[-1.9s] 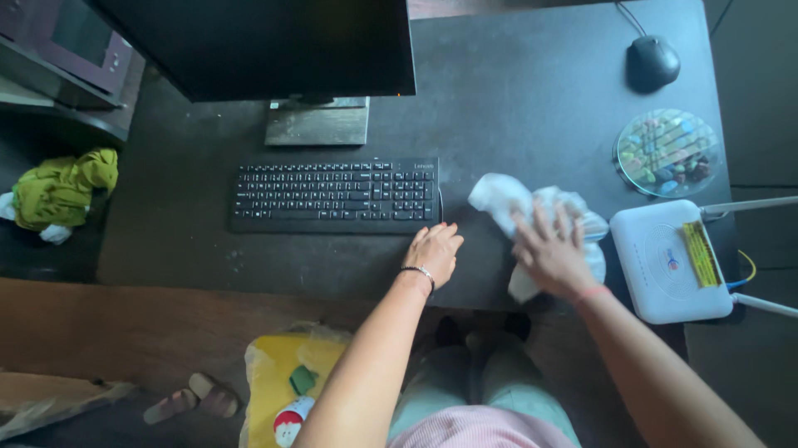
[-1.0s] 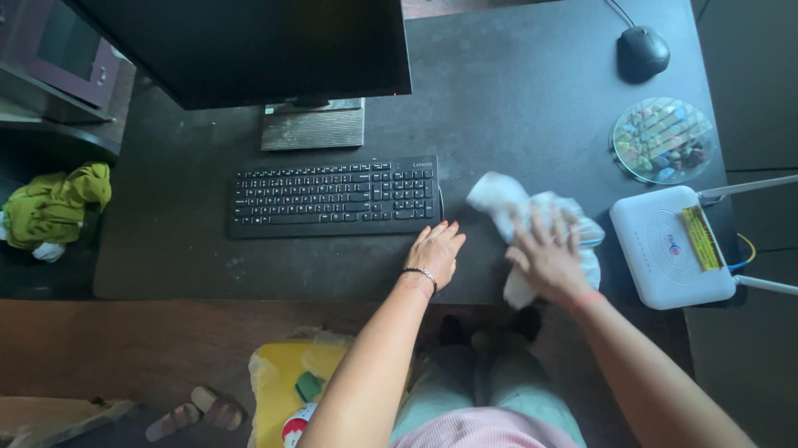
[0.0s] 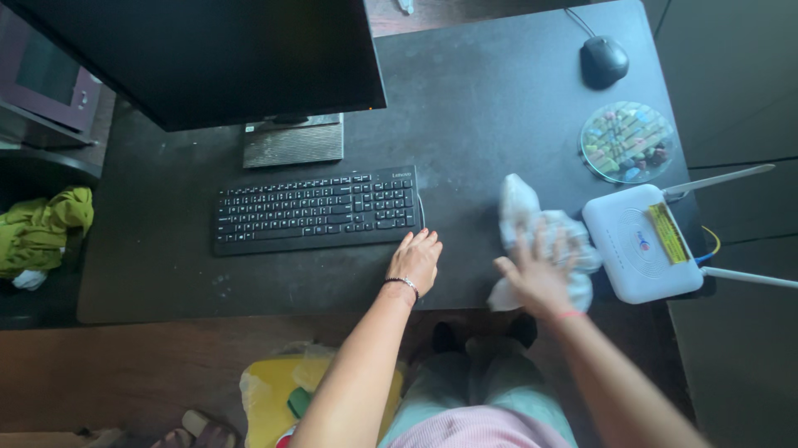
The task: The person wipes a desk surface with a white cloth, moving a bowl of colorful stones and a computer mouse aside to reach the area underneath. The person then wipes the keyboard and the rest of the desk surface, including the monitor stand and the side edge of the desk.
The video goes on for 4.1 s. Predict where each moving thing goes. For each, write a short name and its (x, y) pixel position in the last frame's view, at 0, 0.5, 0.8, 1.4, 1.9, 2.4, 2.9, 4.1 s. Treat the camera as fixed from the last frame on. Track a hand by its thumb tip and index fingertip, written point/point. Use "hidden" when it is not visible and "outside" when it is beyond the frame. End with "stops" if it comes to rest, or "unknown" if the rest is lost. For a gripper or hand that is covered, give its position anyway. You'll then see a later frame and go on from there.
white cloth: (544, 244) (549, 253) (504, 249) (519, 212) (494, 175) (471, 202) (467, 204) (443, 189)
black keyboard: (317, 212) (317, 212) (317, 212) (317, 212) (317, 212) (317, 212) (334, 199) (310, 225)
left hand: (431, 261)/(439, 246) (420, 272)/(433, 250) (419, 284)/(422, 265) (421, 274)/(418, 265) (428, 260)/(416, 255) (408, 248)/(409, 249) (399, 234)/(401, 235) (365, 264)/(368, 261)
right hand: (496, 270)/(508, 232) (509, 290)/(503, 261) (479, 277)/(471, 242) (487, 240)/(484, 205) (490, 206)/(465, 178) (471, 234)/(442, 207) (464, 233)/(438, 204) (459, 205)/(429, 187)

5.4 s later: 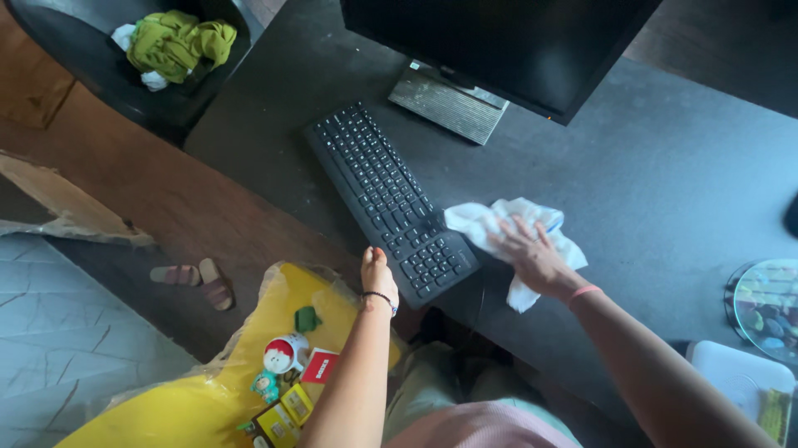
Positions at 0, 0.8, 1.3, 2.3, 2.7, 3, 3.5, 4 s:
white cloth: (521, 241) (554, 307) (626, 447) (675, 354) (673, 354) (682, 360) (719, 310) outside
black keyboard: (390, 204) (454, 255) (564, 312) (667, 230) (665, 230) (675, 239) stops
left hand: (380, 249)/(372, 244) (414, 293)/(410, 282) (475, 324)/(471, 309) (586, 243)/(579, 235) (596, 248)/(582, 254) (590, 255)/(590, 249) (548, 287)/(549, 278) (604, 332)/(593, 274)
right hand: (516, 263)/(486, 235) (552, 287)/(559, 284) (598, 412)/(594, 412) (684, 321)/(680, 327) (678, 324)/(674, 327) (683, 333)/(681, 326) (729, 313)/(729, 283) outside

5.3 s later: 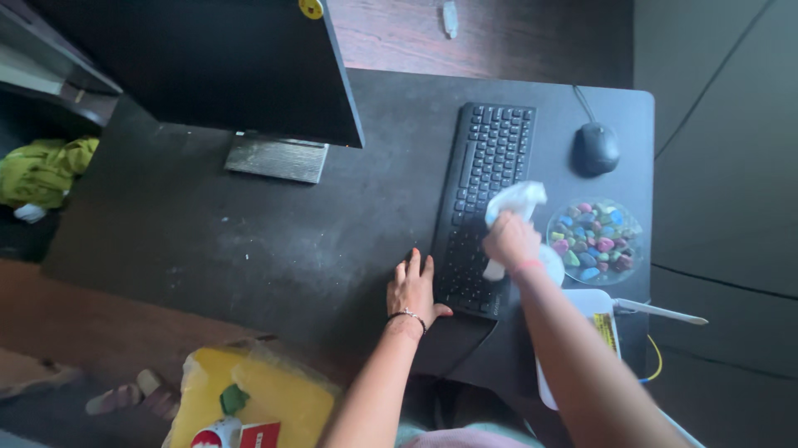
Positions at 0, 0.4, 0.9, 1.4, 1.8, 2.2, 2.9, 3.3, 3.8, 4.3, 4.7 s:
white cloth: (521, 228) (516, 224) (488, 143) (388, 242) (387, 260) (329, 211) (395, 265) (325, 235) (308, 261) (290, 273) (378, 292)
left hand: (448, 314)/(429, 255) (445, 313)/(431, 258) (443, 316)/(432, 261) (357, 296)/(354, 285) (281, 317)/(253, 286) (273, 312)/(246, 278) (260, 300)/(250, 273) (251, 297)/(247, 277) (246, 280)/(247, 289) (246, 296)/(243, 269) (260, 309)/(246, 269)
right hand: (497, 234)/(501, 228) (508, 211)/(514, 217) (469, 161)/(463, 139) (401, 249)/(383, 216) (364, 285)/(375, 250) (341, 223)/(335, 206) (376, 285)/(386, 250) (333, 263)/(328, 225) (316, 268)/(321, 245) (305, 299)/(287, 269) (363, 316)/(371, 284)

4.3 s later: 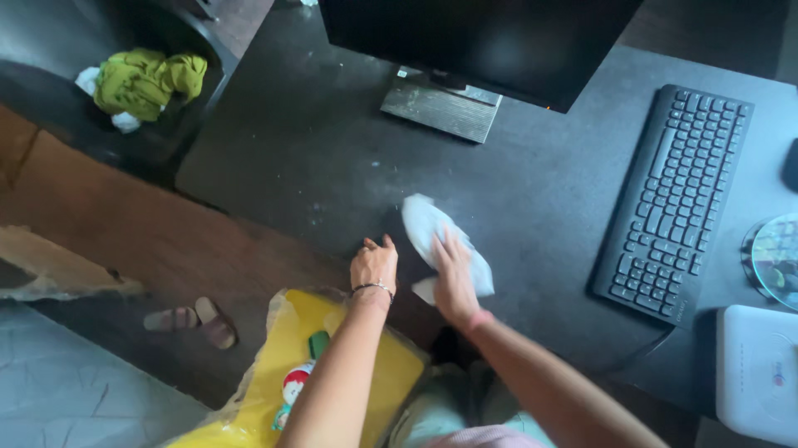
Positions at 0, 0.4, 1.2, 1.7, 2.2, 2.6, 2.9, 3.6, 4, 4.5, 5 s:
white cloth: (444, 246) (545, 284) (500, 198) (460, 196) (489, 208) (588, 200) (494, 189) (532, 178) (406, 193) (427, 193) (472, 215)
left hand: (383, 263)/(382, 233) (397, 279)/(387, 234) (399, 286)/(375, 232) (397, 292)/(370, 239) (394, 288)/(371, 239) (398, 286)/(371, 235) (400, 287)/(370, 235) (361, 230)/(356, 198) (358, 253)/(353, 192) (362, 261)/(356, 191) (368, 248)/(356, 193)
right hand: (454, 277)/(445, 242) (519, 306)/(539, 274) (510, 229)/(512, 192) (475, 209)/(475, 178) (494, 236)/(493, 206) (556, 238)/(569, 198) (518, 206)/(505, 189) (524, 207)/(527, 177) (430, 208)/(416, 190) (430, 217)/(425, 188) (460, 261)/(461, 212)

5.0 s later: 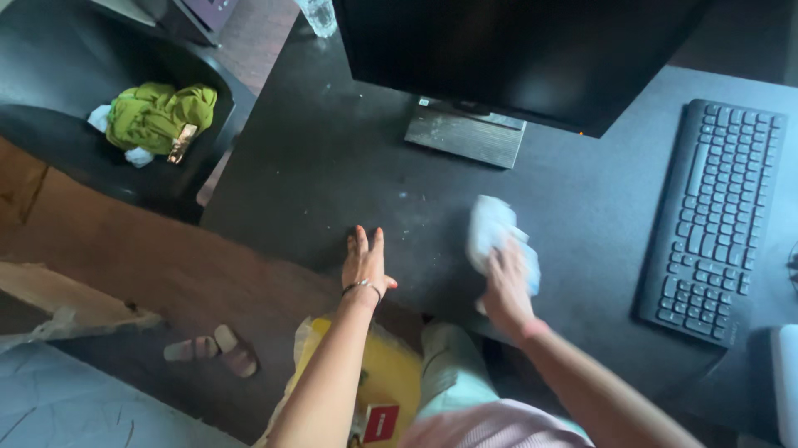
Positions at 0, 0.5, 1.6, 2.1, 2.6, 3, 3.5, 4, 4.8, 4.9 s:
white cloth: (501, 246) (495, 282) (485, 262) (434, 240) (425, 252) (470, 277) (439, 272) (424, 267) (359, 195) (348, 183)
left hand: (393, 284)/(378, 227) (499, 318)/(501, 267) (478, 295)/(489, 275) (438, 276)/(453, 255) (426, 281)/(441, 266) (444, 311)/(475, 290) (422, 291)/(446, 276) (405, 289)/(430, 268) (354, 227)/(368, 214) (342, 216)/(361, 194)
right hand: (491, 295)/(491, 245) (523, 308)/(518, 260) (543, 313)/(536, 272) (543, 315)/(536, 270) (549, 312)/(533, 269) (517, 295)/(502, 253) (470, 260)/(462, 221) (450, 248)/(446, 209) (424, 250)/(425, 208) (394, 250)/(401, 207)

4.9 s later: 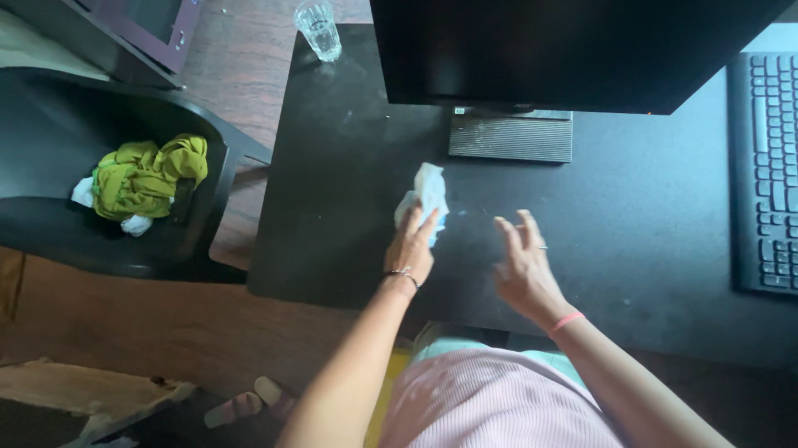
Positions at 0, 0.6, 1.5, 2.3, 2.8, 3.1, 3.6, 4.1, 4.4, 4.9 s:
white cloth: (423, 204) (572, 206) (442, 213) (539, 167) (480, 196) (497, 238) (521, 261) (513, 262) (457, 268) (451, 259)
left hand: (423, 241)/(440, 213) (405, 243)/(392, 210) (369, 269)/(319, 223) (364, 275)/(314, 211) (314, 262)/(326, 201) (304, 255)/(322, 204) (302, 255)/(313, 211) (295, 260)/(313, 214) (296, 261)/(314, 216) (289, 260)/(305, 227)
right hand: (503, 267)/(501, 219) (561, 252)/(587, 209) (474, 246)/(459, 215) (521, 209)/(521, 172) (481, 237)/(476, 200) (469, 272)/(477, 249) (480, 283)/(503, 248) (488, 307)/(502, 259) (438, 310)/(444, 276) (422, 300)/(431, 275)

